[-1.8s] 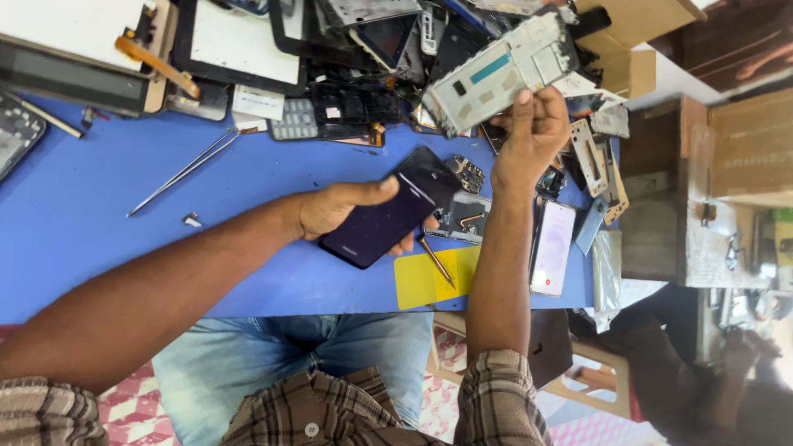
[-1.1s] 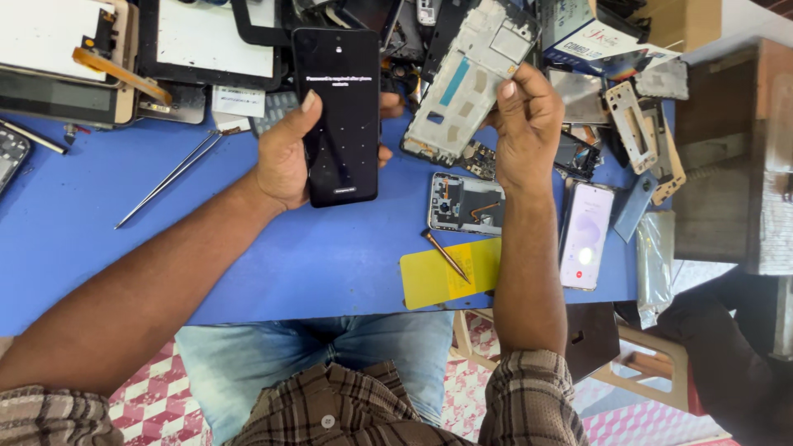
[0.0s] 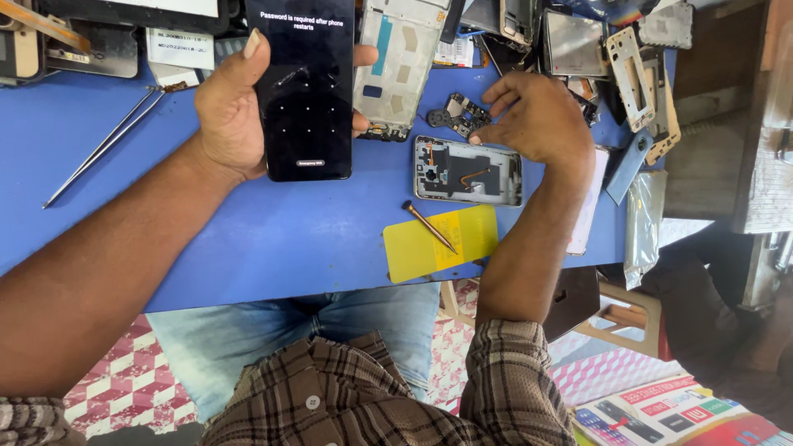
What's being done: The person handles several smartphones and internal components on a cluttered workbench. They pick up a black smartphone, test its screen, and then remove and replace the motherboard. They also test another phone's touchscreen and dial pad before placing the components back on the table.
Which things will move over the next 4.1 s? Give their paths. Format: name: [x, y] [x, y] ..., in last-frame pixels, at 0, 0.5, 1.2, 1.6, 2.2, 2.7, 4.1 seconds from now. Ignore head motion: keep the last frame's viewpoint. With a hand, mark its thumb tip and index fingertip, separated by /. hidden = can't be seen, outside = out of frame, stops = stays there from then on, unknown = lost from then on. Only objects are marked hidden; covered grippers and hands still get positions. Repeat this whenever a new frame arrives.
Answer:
black smartphone: [306, 77] [321, 80] [340, 99] [338, 99] [273, 57] [268, 43] outside
silver phone midframe: [396, 62] [396, 62] [396, 62] [396, 62] [361, 36] [420, 22] hidden
phone motherboard: [467, 116] [520, 66] [441, 45] [432, 42] [477, 118] [434, 128] [434, 128]
left hand: [251, 32]/[339, 28] [278, 47]/[361, 41] [315, 79]/[383, 75] [308, 71]/[383, 74] [200, 14]/[310, 9] outside outside
right hand: [479, 145]/[492, 105] [522, 73]/[536, 62] [472, 39]/[493, 28] [461, 41]/[486, 32] [496, 94]/[504, 84] [427, 65]/[440, 26] unknown

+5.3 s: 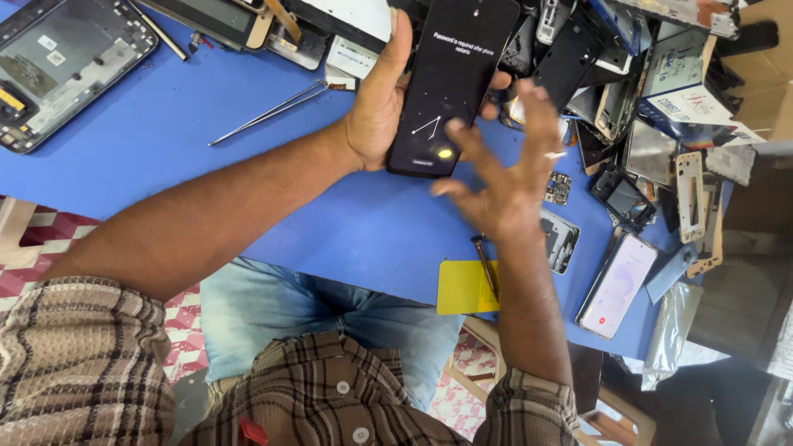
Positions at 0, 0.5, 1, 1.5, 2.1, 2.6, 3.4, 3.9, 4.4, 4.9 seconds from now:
black smartphone: [450, 87] [451, 90] [452, 94] [452, 93] [453, 90] [452, 86] [439, 69] [452, 85] [450, 78] [448, 78]
left hand: [390, 13]/[494, 72] [393, 22]/[491, 63] [399, 31]/[497, 63] [396, 29]/[494, 58] [395, 35]/[490, 68] [394, 33]/[488, 57] outside/[490, 53] [389, 25]/[489, 50] [385, 25]/[482, 47] [382, 18]/[490, 52]
right hand: [426, 192]/[456, 128] [433, 196]/[467, 121] [421, 198]/[449, 122] [464, 171]/[509, 100] [419, 189]/[462, 109] [423, 183]/[466, 106] [444, 167]/[481, 117] [424, 180]/[468, 117] [396, 204]/[428, 132] [459, 166]/[490, 124]

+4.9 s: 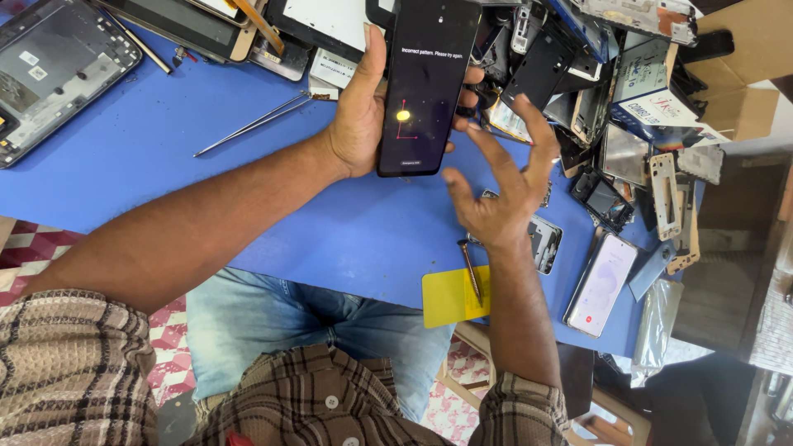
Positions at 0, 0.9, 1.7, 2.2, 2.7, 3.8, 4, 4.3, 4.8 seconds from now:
black smartphone: [428, 87] [434, 96] [426, 87] [428, 93] [373, 171] [327, 166] [328, 168] [324, 170] [329, 110]
left hand: [362, 30]/[467, 61] [379, 48]/[471, 78] [362, 29]/[465, 61] [360, 40]/[462, 82] [377, 88]/[433, 136] [341, 104]/[387, 156] [338, 103]/[385, 156] [336, 98]/[383, 155] [333, 80]/[390, 138]
right hand: [442, 171]/[471, 129] [387, 201]/[418, 122] [424, 201]/[447, 149] [454, 151]/[488, 119] [474, 144]/[484, 137] [437, 149]/[446, 143] [435, 145]/[452, 128] [421, 154]/[440, 135] [419, 159]/[430, 140]

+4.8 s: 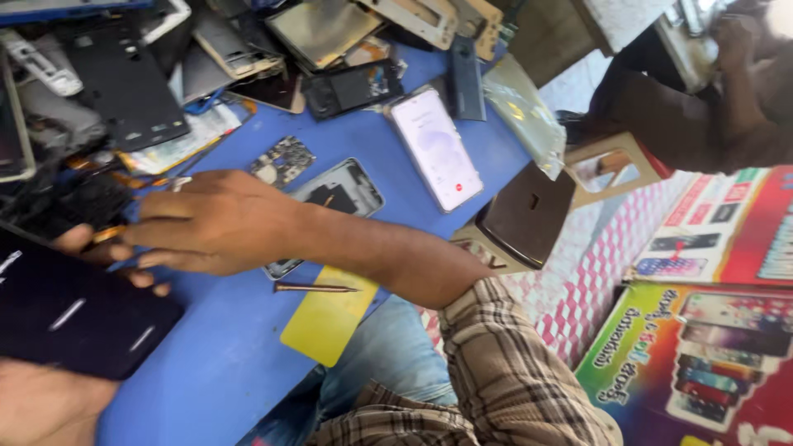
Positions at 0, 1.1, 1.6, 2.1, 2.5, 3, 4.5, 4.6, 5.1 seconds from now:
black smartphone: [52, 307] [96, 319] [58, 271] [40, 259] [9, 255] [17, 249] [7, 257] stops
left hand: [3, 295]/[155, 239] outside/[154, 229] outside/[101, 206] outside/[73, 189] outside/[1, 189] outside/[15, 182] outside outside outside/[43, 178]
right hand: [148, 269]/[129, 247] [145, 252]/[120, 229] [191, 208]/[182, 193] [181, 207]/[170, 195] [184, 277]/[137, 301] [175, 240]/[171, 245] [198, 331]/[126, 276] [194, 326]/[122, 257] [170, 202]/[147, 207]

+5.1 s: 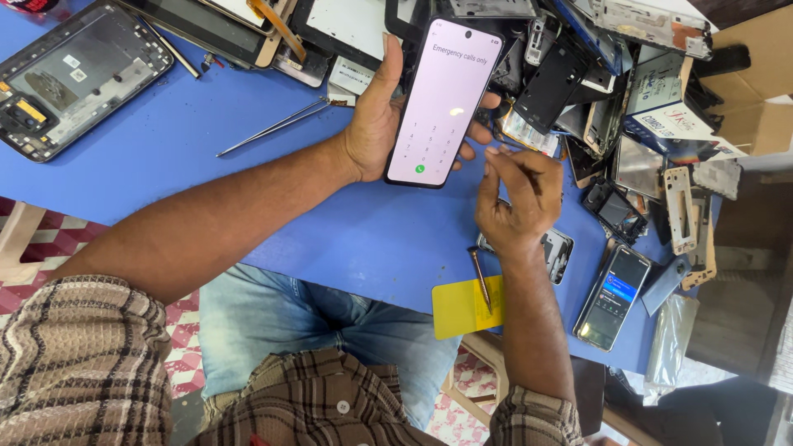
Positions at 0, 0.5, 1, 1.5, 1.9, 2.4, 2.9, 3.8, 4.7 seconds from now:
black smartphone: [442, 104] [441, 98] [440, 99] [438, 94] [436, 90] [435, 90] [435, 85] stops
left hand: [377, 42]/[492, 94] [382, 37]/[488, 73] [373, 33]/[482, 64] [370, 35]/[477, 68] [369, 28]/[477, 64] [368, 29]/[479, 55] [365, 25]/[482, 66] [352, 17]/[480, 65] [355, 13]/[481, 68]
right hand: [489, 159]/[493, 152] [396, 210]/[427, 129] [408, 210]/[439, 129] [393, 223]/[415, 138] [413, 210]/[445, 134] [403, 221]/[426, 142] [405, 228]/[426, 147] [449, 175]/[445, 160] [444, 172]/[439, 159]

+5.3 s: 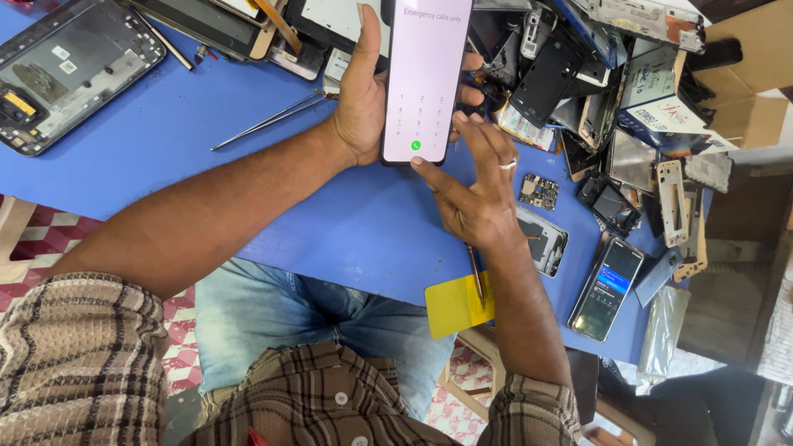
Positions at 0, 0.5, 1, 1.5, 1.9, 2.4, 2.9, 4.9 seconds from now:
black smartphone: [425, 74] [401, 57] [382, 93] [372, 92] [413, 122] [412, 178] [410, 176] hidden
phone motherboard: [539, 191] [539, 191] [539, 191] [539, 191] [539, 191] [539, 191] [537, 194] [384, 194]
yellow plastic sheet: [461, 305] [461, 305] [461, 305] [461, 305] [461, 305] [461, 305] [461, 305] [467, 286]
left hand: [347, 3]/[472, 47] outside/[455, 29] outside/[400, 40] [289, 24]/[392, 48] [387, 55]/[448, 119] [445, 137]/[440, 188] [445, 137]/[436, 189] unknown
right hand: [426, 176]/[415, 162] [435, 178]/[426, 167] [412, 185]/[410, 177] [433, 187]/[431, 166] [585, 213]/[605, 202] [549, 266]/[561, 256] [543, 208]/[554, 187] [440, 319]/[464, 294]

